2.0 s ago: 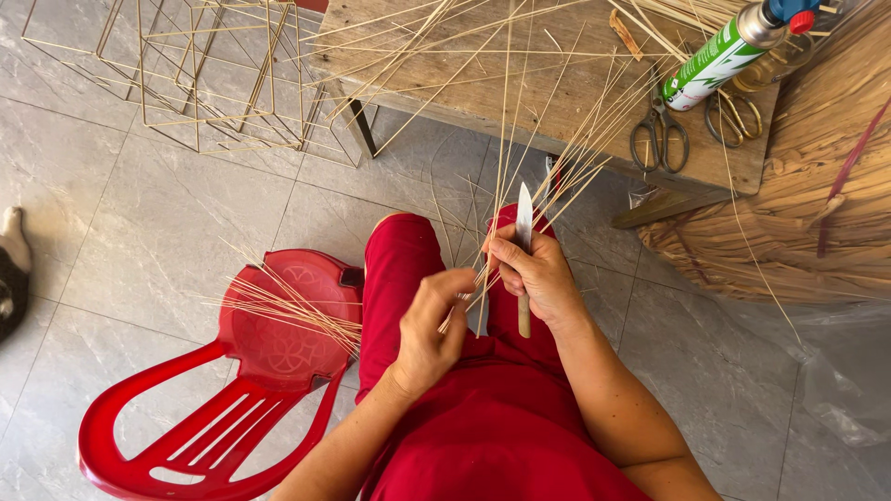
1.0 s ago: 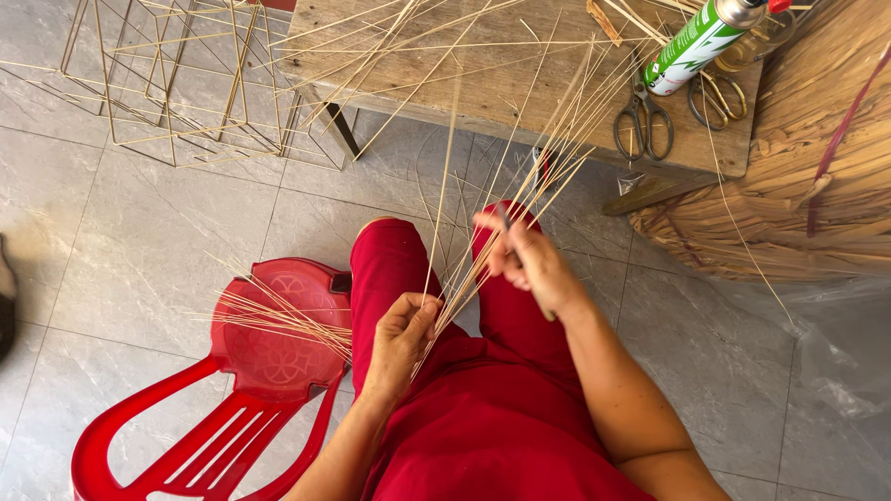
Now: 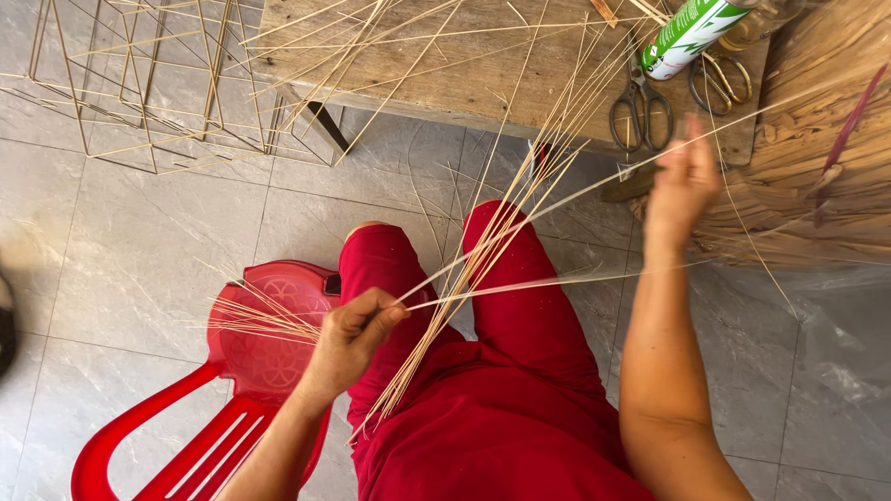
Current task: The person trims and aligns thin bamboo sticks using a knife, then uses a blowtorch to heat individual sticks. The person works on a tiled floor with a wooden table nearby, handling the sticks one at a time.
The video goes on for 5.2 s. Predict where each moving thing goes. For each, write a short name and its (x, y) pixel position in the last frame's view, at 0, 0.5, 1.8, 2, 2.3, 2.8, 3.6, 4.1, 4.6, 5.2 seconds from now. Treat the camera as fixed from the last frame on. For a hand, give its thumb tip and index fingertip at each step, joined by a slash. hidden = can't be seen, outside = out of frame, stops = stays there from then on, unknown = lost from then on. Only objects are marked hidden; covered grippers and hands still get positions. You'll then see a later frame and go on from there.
knife with wooden handle: (685, 174) (617, 270) (528, 288) (526, 284) (526, 281) (533, 278) (635, 203) (525, 204) (496, 337) (495, 337)
bunch of thin bamboo sticks: (487, 244) (487, 244) (488, 263) (487, 263) (488, 265) (483, 273) (476, 269) stops
single thin bamboo stick: (599, 185) (375, 23) hidden hidden hidden hidden hidden hidden hidden hidden
single thin bamboo stick: hidden hidden (554, 204) (553, 202) (544, 197) (531, 215) (583, 251) (362, 254) (443, 264) (453, 272)
left hand: (394, 311)/(397, 317) (335, 85)/(331, 94) (468, 307)/(472, 310) (466, 300)/(468, 306) (465, 303)/(468, 307) (473, 312)/(472, 313) (480, 348)/(487, 314) (248, 478)/(244, 499) (393, 296)/(413, 260) (433, 285)/(438, 254)
right hand: (674, 141)/(686, 115) (615, 221)/(612, 202) (500, 268)/(496, 278) (502, 263)/(494, 273) (501, 265)/(495, 267) (507, 266)/(504, 242) (623, 178)/(613, 170) (536, 171)/(480, 167) (511, 317)/(456, 240) (513, 319)/(467, 247)

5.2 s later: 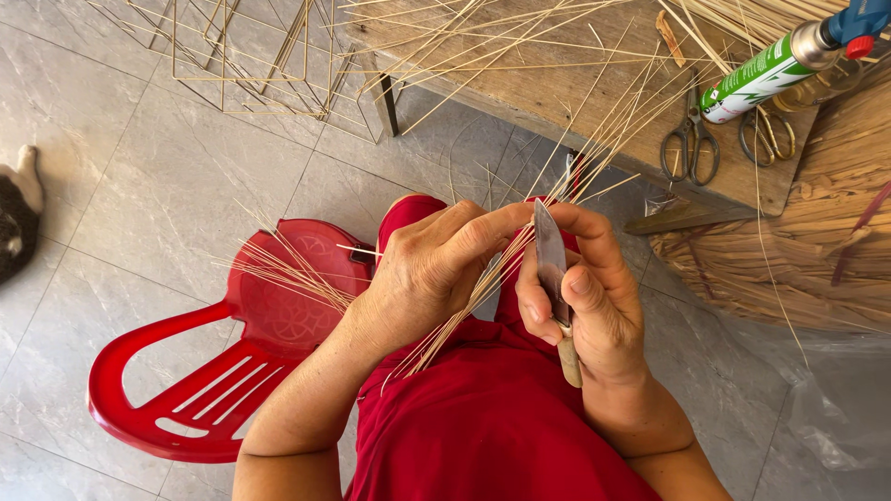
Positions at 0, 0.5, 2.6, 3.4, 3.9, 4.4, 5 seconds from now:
knife with wooden handle: (557, 292) (557, 289) (516, 275) (518, 264) (571, 230) (594, 229) (601, 289)
single thin bamboo stick: (529, 230) (529, 244) (393, 104) (529, 175) (562, 195) (592, 182) (581, 164)
right hand: (582, 275)/(544, 211) (579, 264)/(551, 212) (469, 219)/(455, 175) (516, 222)/(465, 174) (587, 191)/(540, 184) (584, 192)/(569, 200) (599, 222)/(569, 185)

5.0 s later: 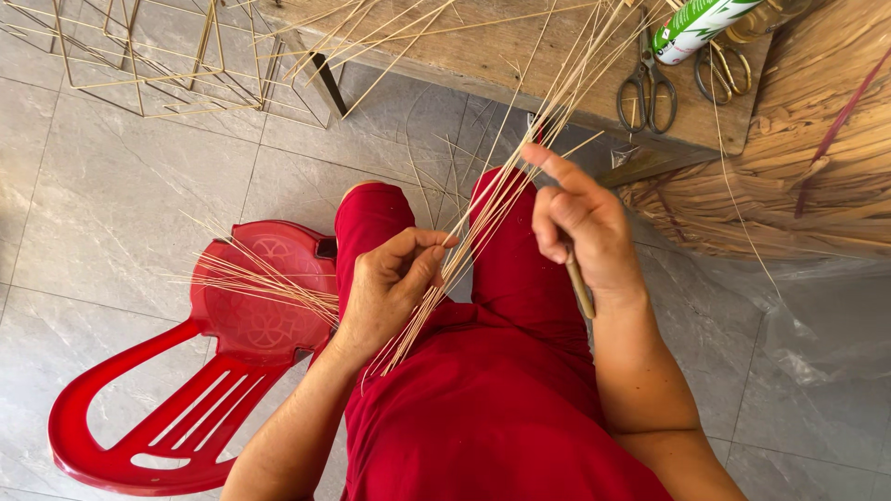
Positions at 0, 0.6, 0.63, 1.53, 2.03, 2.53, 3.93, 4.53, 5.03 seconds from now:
knife with wooden handle: (571, 262) (564, 229) (565, 229) (706, 193) (604, 232) (587, 255) (523, 266) stops
bunch of thin bamboo sticks: (484, 223) (484, 223) (484, 223) (484, 223) (484, 223) (484, 223) (482, 247) (477, 248) (484, 252)
single thin bamboo stick: (536, 128) (567, 152) (568, 152) (529, 170) (424, 37) hidden hidden hidden hidden
left hand: (441, 249)/(454, 240) (420, 291)/(427, 289) (419, 291)/(425, 290) (358, 303)/(368, 302) (367, 123)/(368, 121) (456, 74)/(448, 55) (454, 257)/(468, 265) (451, 264)/(468, 262) (452, 266)/(466, 268)
right hand: (560, 192)/(525, 154) (543, 189)/(531, 185) (543, 193)/(531, 186) (729, 105)/(704, 104) (597, 187)/(579, 169) (577, 217)/(560, 210) (504, 232)/(493, 234) (502, 231)/(491, 244) (495, 232)/(493, 241)

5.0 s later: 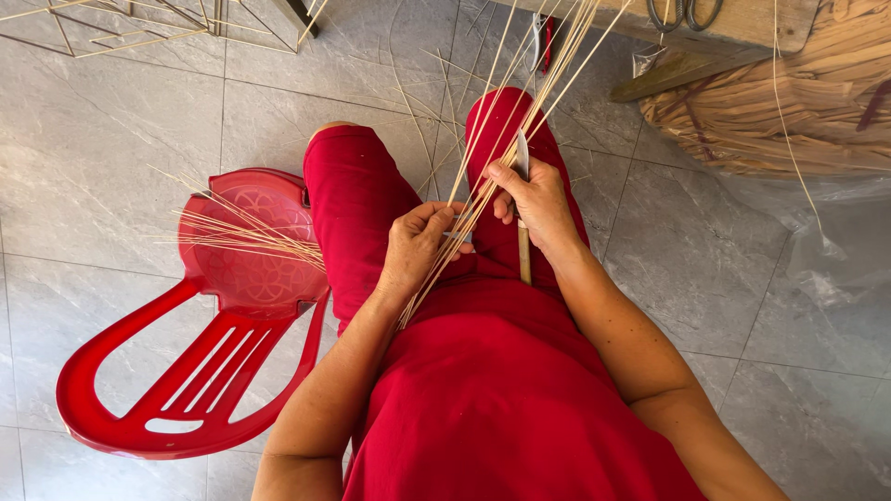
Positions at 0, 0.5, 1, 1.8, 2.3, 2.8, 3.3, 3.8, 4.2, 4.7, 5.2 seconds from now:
knife with wooden handle: (523, 209) (523, 209) (532, 203) (530, 15) (518, 1) outside outside outside stops
bunch of thin bamboo sticks: (483, 188) (490, 170) (491, 156) outside outside outside stops
left hand: (446, 209)/(463, 209) (462, 217)/(473, 217) (433, 232)/(440, 242) outside outside outside outside outside (551, 14)/outside (502, 42)/outside (505, 40)/outside
right hand: (493, 166)/(492, 176) (489, 164)/(489, 174) (498, 149)/(485, 153) outside outside outside outside outside outside outside outside

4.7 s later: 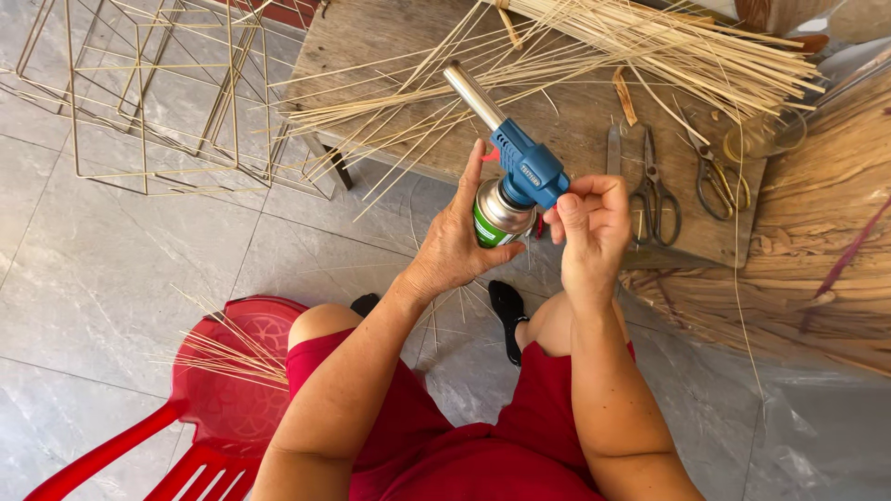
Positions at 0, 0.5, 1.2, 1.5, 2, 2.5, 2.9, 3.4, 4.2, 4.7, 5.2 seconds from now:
blue blowtorch on green gas canister: (512, 202) (515, 201) (511, 204) (526, 223) (524, 236) (526, 239) (530, 240) (532, 240) (532, 239) (544, 250) (554, 250)
left hand: (522, 253)/(473, 138) (524, 251)/(476, 138) (520, 254)/(473, 133) (522, 276)/(495, 147) (520, 285)/(502, 158) (535, 292)/(504, 158) (536, 290)/(511, 159) (540, 291)/(517, 163) (536, 290)/(517, 160) (540, 298)/(527, 175) (417, 147)/(413, 144)
right hand: (568, 198)/(574, 190) (553, 204)/(578, 202) (542, 218)/(581, 157) (513, 238)/(516, 169) (507, 230)/(518, 187) (503, 263)/(530, 179) (549, 271)/(573, 267) (561, 264)/(575, 281) (544, 272)/(567, 266) (524, 251)/(535, 225) (553, 241)/(560, 221)

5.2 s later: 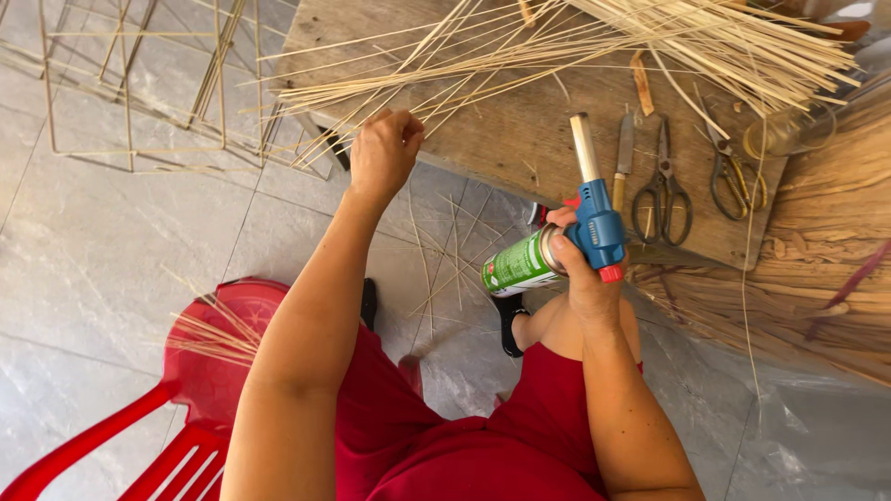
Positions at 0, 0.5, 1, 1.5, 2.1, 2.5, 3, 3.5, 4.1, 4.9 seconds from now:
blue blowtorch on green gas canister: (560, 250) (567, 250) (551, 249) (554, 245) (561, 252) (562, 254) (581, 250) (580, 248) (578, 247) (567, 267)
bunch of thin bamboo sticks: (439, 70) (445, 69) (465, 65) (487, 83) (523, 90) (522, 100) (521, 106) (513, 104) (522, 105) (522, 105)
left hand: (419, 131)/(414, 128) (418, 107)/(408, 107) (457, 121)/(417, 2) (466, 87)/(461, 84) (509, 103)/(499, 110) (506, 99)/(498, 97) (494, 134)/(485, 120) (485, 112)/(476, 113) (481, 101)/(480, 103) (460, 171)/(458, 164)
right hand: (558, 240)/(567, 220) (560, 242)/(569, 222) (542, 242)/(550, 221) (545, 240)/(554, 218) (551, 246)/(559, 222) (550, 245)/(559, 224) (570, 238)/(582, 221) (571, 235)/(581, 219) (569, 234)/(580, 218) (561, 262)/(561, 246)

